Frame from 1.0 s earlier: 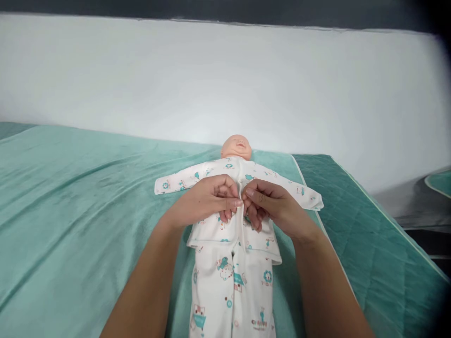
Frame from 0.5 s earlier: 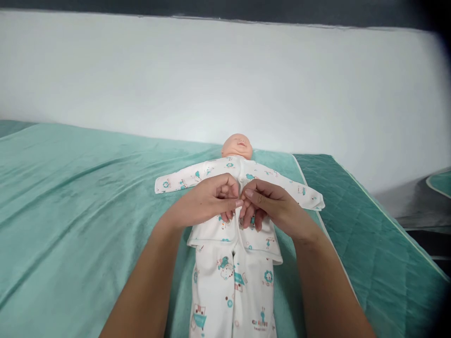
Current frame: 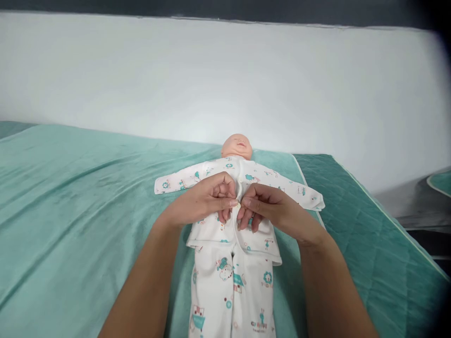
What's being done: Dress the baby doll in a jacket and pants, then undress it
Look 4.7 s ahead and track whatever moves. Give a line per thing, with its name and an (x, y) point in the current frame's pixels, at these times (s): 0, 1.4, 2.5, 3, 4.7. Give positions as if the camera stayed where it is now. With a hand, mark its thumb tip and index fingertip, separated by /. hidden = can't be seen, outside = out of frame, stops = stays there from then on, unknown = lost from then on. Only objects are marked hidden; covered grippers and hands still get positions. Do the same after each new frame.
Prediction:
white printed baby jacket: (238, 202) (237, 202) (237, 203) (235, 194) (233, 192)
left hand: (242, 203)/(233, 199) (236, 207)/(234, 209) (200, 163)/(202, 167) (165, 198)/(162, 181) (154, 188)/(157, 179)
right hand: (244, 199)/(247, 211) (241, 200)/(241, 200) (277, 173)/(276, 171) (272, 216)/(267, 199) (316, 222)/(312, 208)

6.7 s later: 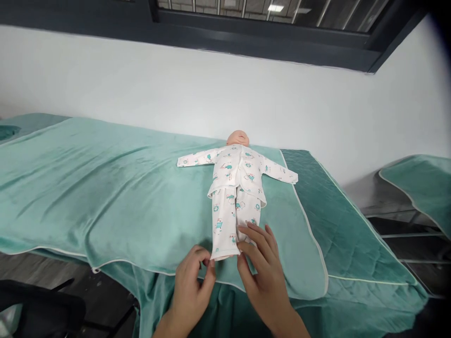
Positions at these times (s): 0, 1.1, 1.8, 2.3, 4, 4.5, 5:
white printed baby pants: (236, 220) (237, 219) (237, 220) (237, 219) (242, 210) stops
left hand: (211, 261)/(213, 263) (220, 258)/(230, 251) (218, 258)/(226, 251) (217, 254)/(225, 242) (230, 163)/(228, 158) (219, 169)/(218, 167) (214, 190)/(215, 180)
right hand: (244, 255)/(234, 250) (262, 265)/(257, 259) (258, 266)/(254, 256) (255, 263)/(247, 245) (260, 166)/(254, 165) (260, 170)/(258, 168) (263, 193)/(265, 183)

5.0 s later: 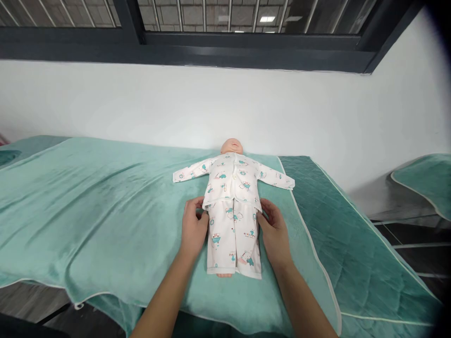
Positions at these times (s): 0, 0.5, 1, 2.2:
left hand: (205, 211)/(207, 199) (202, 207)/(200, 206) (210, 220)/(211, 216) (208, 276)/(213, 271)
right hand: (259, 212)/(262, 200) (261, 213)/(261, 211) (262, 226)/(262, 220) (261, 280)/(254, 267)

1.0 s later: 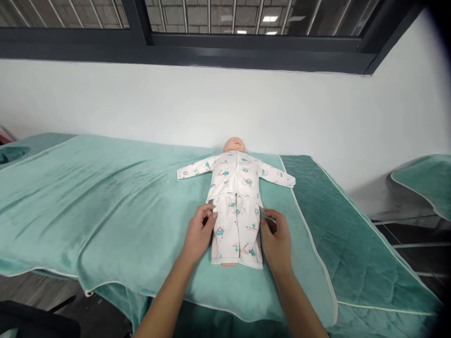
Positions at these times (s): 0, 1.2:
left hand: (214, 213)/(215, 210) (212, 264)/(218, 260)
right hand: (264, 220)/(263, 214) (263, 268)/(256, 256)

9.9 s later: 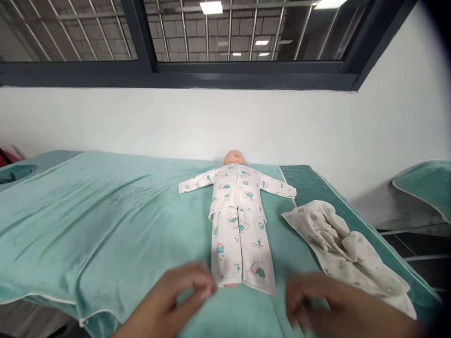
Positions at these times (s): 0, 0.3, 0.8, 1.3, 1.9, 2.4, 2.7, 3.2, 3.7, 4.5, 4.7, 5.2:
left hand: (210, 264)/(213, 271) (229, 166)/(233, 164) (232, 166)/(235, 164) (232, 168)/(237, 165) (232, 168)/(237, 163) (232, 168)/(238, 163) (232, 168)/(239, 163) (231, 171)/(240, 165) (232, 169)/(239, 164) (236, 175)/(239, 173) stops
right hand: (278, 275)/(280, 279) (248, 163)/(247, 163) (241, 169)/(238, 166) (241, 169)/(239, 165) (240, 170)/(236, 167) (241, 170)/(236, 166) (240, 170)/(237, 165) (240, 170)/(238, 162) (241, 170)/(239, 163) (244, 177)/(239, 177) (243, 177)/(237, 177) (242, 179)/(235, 176)

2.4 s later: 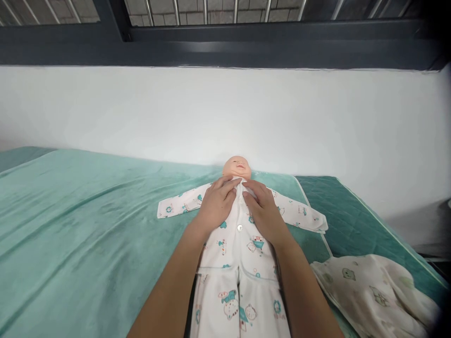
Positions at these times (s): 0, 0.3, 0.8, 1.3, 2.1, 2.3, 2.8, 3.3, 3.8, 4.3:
left hand: (234, 189)/(244, 180) (234, 189)/(244, 180) (232, 193)/(246, 183) (234, 190)/(246, 181) (240, 205)/(245, 199) (240, 205)/(244, 201) (239, 207)/(243, 203) (239, 207)/(241, 205) (242, 209)/(252, 206) (239, 216)/(241, 213)
right hand: (248, 193)/(241, 184) (247, 193)/(241, 184) (246, 194)/(244, 177) (248, 194)/(245, 180) (254, 211)/(245, 209) (252, 210)/(242, 208) (249, 212)/(238, 207) (247, 216)/(236, 207) (254, 212)/(252, 212) (258, 210)/(253, 227)

